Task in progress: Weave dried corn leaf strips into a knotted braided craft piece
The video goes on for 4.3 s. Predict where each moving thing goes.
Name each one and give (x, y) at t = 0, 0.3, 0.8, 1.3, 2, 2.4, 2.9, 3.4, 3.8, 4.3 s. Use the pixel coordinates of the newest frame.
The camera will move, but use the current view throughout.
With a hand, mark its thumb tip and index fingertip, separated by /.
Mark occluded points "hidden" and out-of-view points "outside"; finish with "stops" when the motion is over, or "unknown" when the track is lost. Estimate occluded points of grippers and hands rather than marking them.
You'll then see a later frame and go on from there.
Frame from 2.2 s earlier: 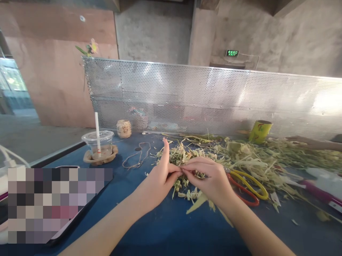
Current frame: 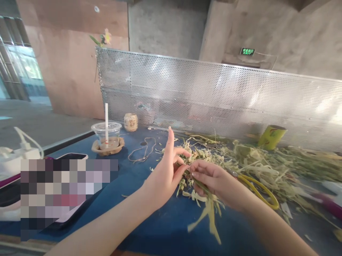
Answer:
braided corn leaf strips: (192, 178) (201, 182) (203, 178) (199, 169) (199, 170) (201, 171) (198, 173) (200, 172) (198, 168) (201, 173)
left hand: (184, 166)/(169, 130) (197, 182)/(193, 152) (190, 173)/(209, 166) (194, 170)/(204, 153) (194, 177)/(212, 169) (190, 169)/(189, 141) (191, 163)/(181, 128) (193, 174)/(197, 152) (190, 170)/(199, 156) (194, 174)/(196, 149)
right hand: (191, 172)/(192, 175) (192, 171)/(196, 176) (197, 169)/(201, 174) (197, 161)/(204, 166) (197, 163)/(197, 162) (199, 163)/(200, 163) (193, 170)/(191, 163) (195, 166)/(191, 164) (197, 161)/(191, 163) (195, 159)/(195, 166)

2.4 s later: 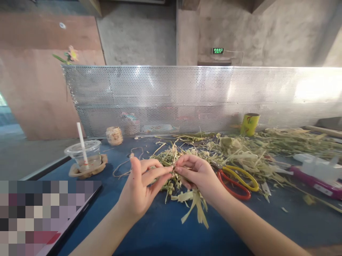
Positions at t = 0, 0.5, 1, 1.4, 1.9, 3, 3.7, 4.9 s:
braided corn leaf strips: (175, 174) (173, 178) (175, 176) (173, 172) (178, 176) (176, 173) (176, 173) (171, 183)
left hand: (167, 175)/(149, 150) (168, 169)/(142, 140) (172, 178)/(154, 161) (168, 175)/(159, 163) (173, 178)/(160, 156) (167, 173)/(163, 158) (172, 177)/(150, 146) (166, 175)/(141, 142)
right hand: (175, 167)/(178, 165) (170, 174)/(169, 168) (172, 171)/(170, 168) (173, 165)/(170, 167) (174, 163)/(175, 169) (174, 164)/(174, 166) (175, 165)/(175, 167) (173, 170)/(173, 169)

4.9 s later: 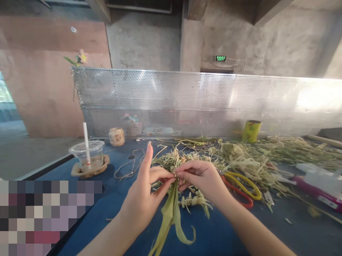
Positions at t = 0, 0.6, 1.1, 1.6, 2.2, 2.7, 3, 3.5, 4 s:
braided corn leaf strips: (175, 186) (181, 201) (181, 200) (180, 200) (176, 194) (177, 196) (176, 196) (175, 197) (180, 199)
left hand: (169, 178)/(148, 145) (168, 196)/(181, 188) (171, 193)/(178, 177) (173, 195)/(167, 173) (174, 183)/(148, 146) (174, 184)/(148, 147) (174, 187)/(149, 149) (172, 187)/(151, 150) (175, 189)/(156, 152)
right hand: (176, 174)/(177, 172) (176, 188)/(174, 187) (180, 190)/(177, 189) (180, 191)/(180, 191) (178, 182)/(179, 183) (177, 181)/(178, 185) (176, 188)/(178, 187) (182, 190)/(181, 186) (187, 187)/(178, 188)

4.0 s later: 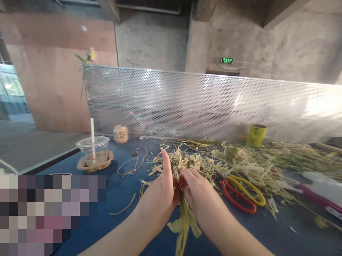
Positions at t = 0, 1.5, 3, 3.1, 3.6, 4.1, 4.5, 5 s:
braided corn leaf strips: (183, 199) (175, 198) (169, 192) (170, 192) (170, 191) (171, 187) (175, 185) (177, 185)
left hand: (178, 188)/(161, 151) (178, 175)/(159, 157) (174, 175)/(163, 160) (175, 174)/(164, 160) (173, 174)/(164, 160) (174, 173)/(167, 162) (170, 170)/(160, 159) (171, 168)/(165, 158)
right hand: (190, 187)/(181, 187) (179, 196)/(172, 191) (181, 175)/(182, 184) (181, 177)/(181, 186) (176, 178)/(177, 184) (178, 177)/(177, 184) (183, 178)/(184, 185) (176, 174)/(183, 186)

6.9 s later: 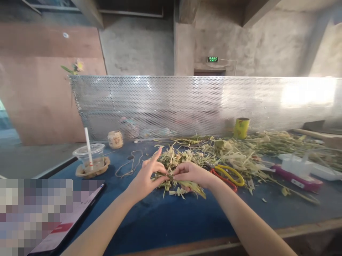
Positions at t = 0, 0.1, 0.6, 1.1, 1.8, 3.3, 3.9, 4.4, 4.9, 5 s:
braided corn leaf strips: (174, 178) (174, 177) (174, 178) (175, 180) (174, 182) (171, 170) (169, 164) (183, 159) (184, 160) (182, 163)
left hand: (168, 176)/(163, 147) (169, 175)/(158, 144) (168, 173)/(154, 143) (168, 182)/(168, 153) (169, 184)/(171, 155) (170, 170)/(155, 157) (163, 164)/(155, 142) (179, 160)/(194, 162) (184, 156)/(178, 132) (183, 158)/(177, 135)
right hand: (173, 178)/(173, 179) (174, 178)/(177, 179) (177, 179)/(181, 179) (178, 182)/(182, 183) (177, 183)/(183, 184) (176, 173)/(177, 175) (175, 166)/(178, 169) (192, 155)/(195, 159) (220, 172)/(221, 167) (225, 169)/(226, 165)

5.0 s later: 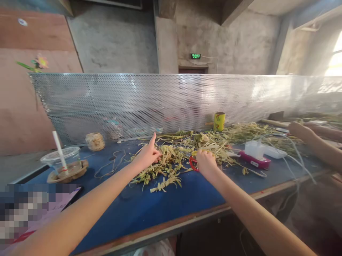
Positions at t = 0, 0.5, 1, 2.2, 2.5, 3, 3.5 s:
braided corn leaf strips: (160, 159) (155, 154) (155, 156) (154, 163) (154, 162) stops
red and yellow scissors: (194, 163) (186, 167) (179, 172) (176, 169) (178, 168) (208, 181) (205, 179)
left hand: (160, 153)/(154, 132) (155, 150)/(151, 131) (155, 151)/(155, 134) (154, 150)/(161, 141) (157, 148)/(158, 132) (204, 140)/(202, 121) (164, 137)/(159, 120)
right hand: (198, 160)/(199, 156) (182, 152)/(181, 173) (178, 153)/(168, 178) (173, 152)/(170, 174) (175, 151)/(169, 175) (207, 182)/(210, 176) (205, 182)/(208, 179)

